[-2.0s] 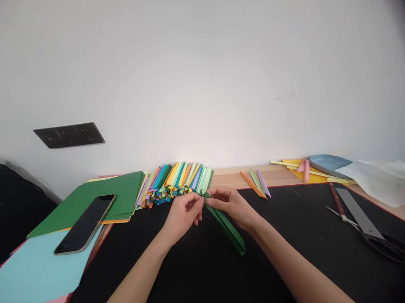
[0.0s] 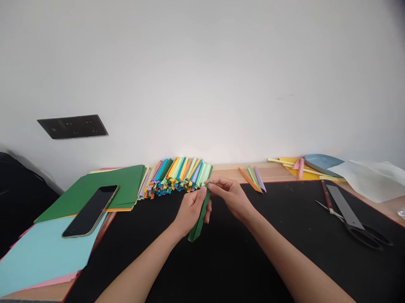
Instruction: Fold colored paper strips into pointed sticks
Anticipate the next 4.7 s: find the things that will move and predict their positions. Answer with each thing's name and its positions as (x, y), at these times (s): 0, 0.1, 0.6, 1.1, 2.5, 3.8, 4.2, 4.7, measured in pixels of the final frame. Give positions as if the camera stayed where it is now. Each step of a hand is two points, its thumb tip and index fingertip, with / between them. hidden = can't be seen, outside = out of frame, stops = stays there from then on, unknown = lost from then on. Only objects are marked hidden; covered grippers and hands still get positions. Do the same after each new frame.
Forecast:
left hand: (208, 187)/(210, 210) (207, 187)/(210, 210) (210, 190)/(217, 212) (206, 185)/(214, 198) (205, 186)/(207, 200) (208, 190)/(212, 208) stops
right hand: (209, 185)/(205, 185) (209, 185)/(205, 185) (207, 187)/(203, 186) (212, 181)/(205, 192) (206, 186)/(204, 191) (210, 186)/(208, 196) (210, 187)/(208, 196) (209, 189)/(211, 198)

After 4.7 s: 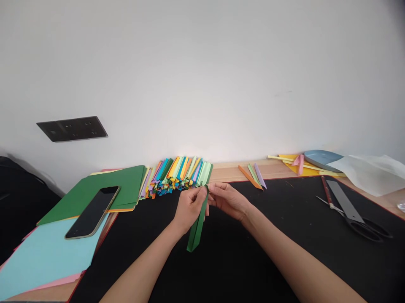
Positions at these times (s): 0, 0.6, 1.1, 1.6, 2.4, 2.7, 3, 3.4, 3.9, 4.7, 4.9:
left hand: (209, 187)/(212, 203) (211, 194)/(209, 211) (212, 196)/(210, 212) (210, 195)/(207, 212) (213, 194)/(214, 205) (211, 193)/(209, 207) (208, 194)/(207, 208) (209, 191)/(206, 206) (207, 188)/(205, 204) (210, 191)/(210, 205) (210, 192)/(208, 206)
right hand: (209, 187)/(212, 196) (209, 190)/(209, 194) (212, 192)/(215, 196) (209, 188)/(211, 191) (208, 188)/(211, 191) (206, 187)/(206, 187) (204, 191)/(206, 187) (207, 185)/(204, 188) (210, 182)/(206, 190) (209, 186)/(210, 194) (209, 187)/(211, 194)

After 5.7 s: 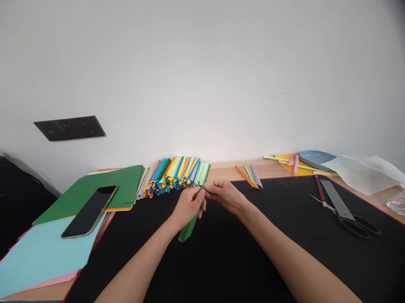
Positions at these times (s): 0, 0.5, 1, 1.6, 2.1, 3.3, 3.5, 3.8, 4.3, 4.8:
dark green paper strip: (192, 218) (194, 215) (194, 215) (195, 216) (199, 217) (198, 205) (202, 199) (204, 196) (210, 187) (210, 187)
left hand: (207, 190)/(205, 204) (206, 188)/(205, 202) (207, 189)/(204, 204) (207, 188)/(206, 202) (202, 181)/(212, 197) (214, 194)/(214, 200) (214, 193)/(215, 203) (214, 193)/(215, 204) (211, 191)/(215, 202) (211, 193)/(215, 199)
right hand: (205, 186)/(207, 192) (206, 182)/(209, 193) (204, 188)/(205, 191) (206, 182)/(210, 194) (207, 184)/(206, 192) (205, 180)/(207, 188) (211, 174)/(210, 183) (205, 181)/(206, 189) (212, 174)/(209, 182) (212, 175)/(209, 177)

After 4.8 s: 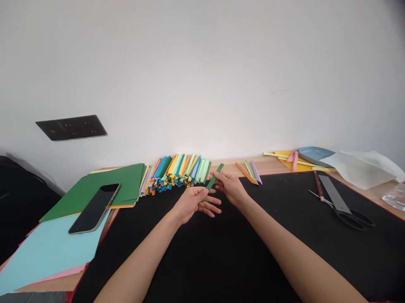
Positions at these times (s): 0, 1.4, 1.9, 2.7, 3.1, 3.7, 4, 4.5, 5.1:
dark green paper strip: (211, 183) (248, 172) stops
light green paper strip: hidden hidden hidden (205, 171) (200, 182) (205, 165) (202, 168) (220, 175) (214, 174)
left hand: (212, 189)/(216, 194) (204, 191)/(208, 191) (204, 192)/(209, 191) (199, 191)/(203, 188) (199, 178)/(202, 186) (198, 183)/(195, 178) (200, 181)/(199, 183) (203, 184)/(205, 188) (203, 186)/(201, 192)

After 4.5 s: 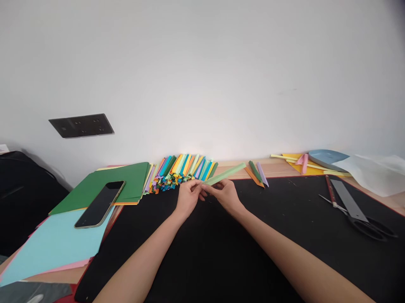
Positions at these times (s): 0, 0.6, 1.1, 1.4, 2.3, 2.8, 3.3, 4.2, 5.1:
light green paper strip: (225, 175) (219, 174) (213, 172) (214, 173) (227, 183) (220, 183) (210, 183) (214, 192) (214, 191)
left hand: (207, 184)/(209, 187) (207, 186)/(204, 192) (198, 174)/(198, 178) (200, 175)/(201, 178) (207, 180)/(209, 183) (212, 183)/(212, 183) (209, 181)/(209, 180) (207, 181)/(206, 180) (206, 180)/(206, 183)
right hand: (203, 185)/(205, 184) (227, 164)/(228, 166) (232, 162)/(230, 169) (239, 160)/(238, 163) (203, 191)/(207, 192) (211, 184)/(210, 184) (212, 183)/(209, 178) (208, 181)/(208, 183) (209, 181)/(208, 185)

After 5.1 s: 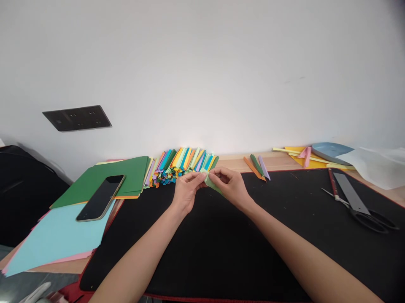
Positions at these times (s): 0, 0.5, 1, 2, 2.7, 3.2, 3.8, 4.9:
light green paper strip: (215, 185) (215, 187) (219, 190) (215, 185) (214, 185) (216, 187) (222, 191) (225, 196)
left hand: (207, 174)/(207, 177) (208, 175)/(206, 177) (209, 175)/(206, 174) (208, 175)/(208, 177) (208, 175)/(207, 176) (209, 176)/(206, 178) (208, 174)/(208, 176) (207, 174)/(206, 188)

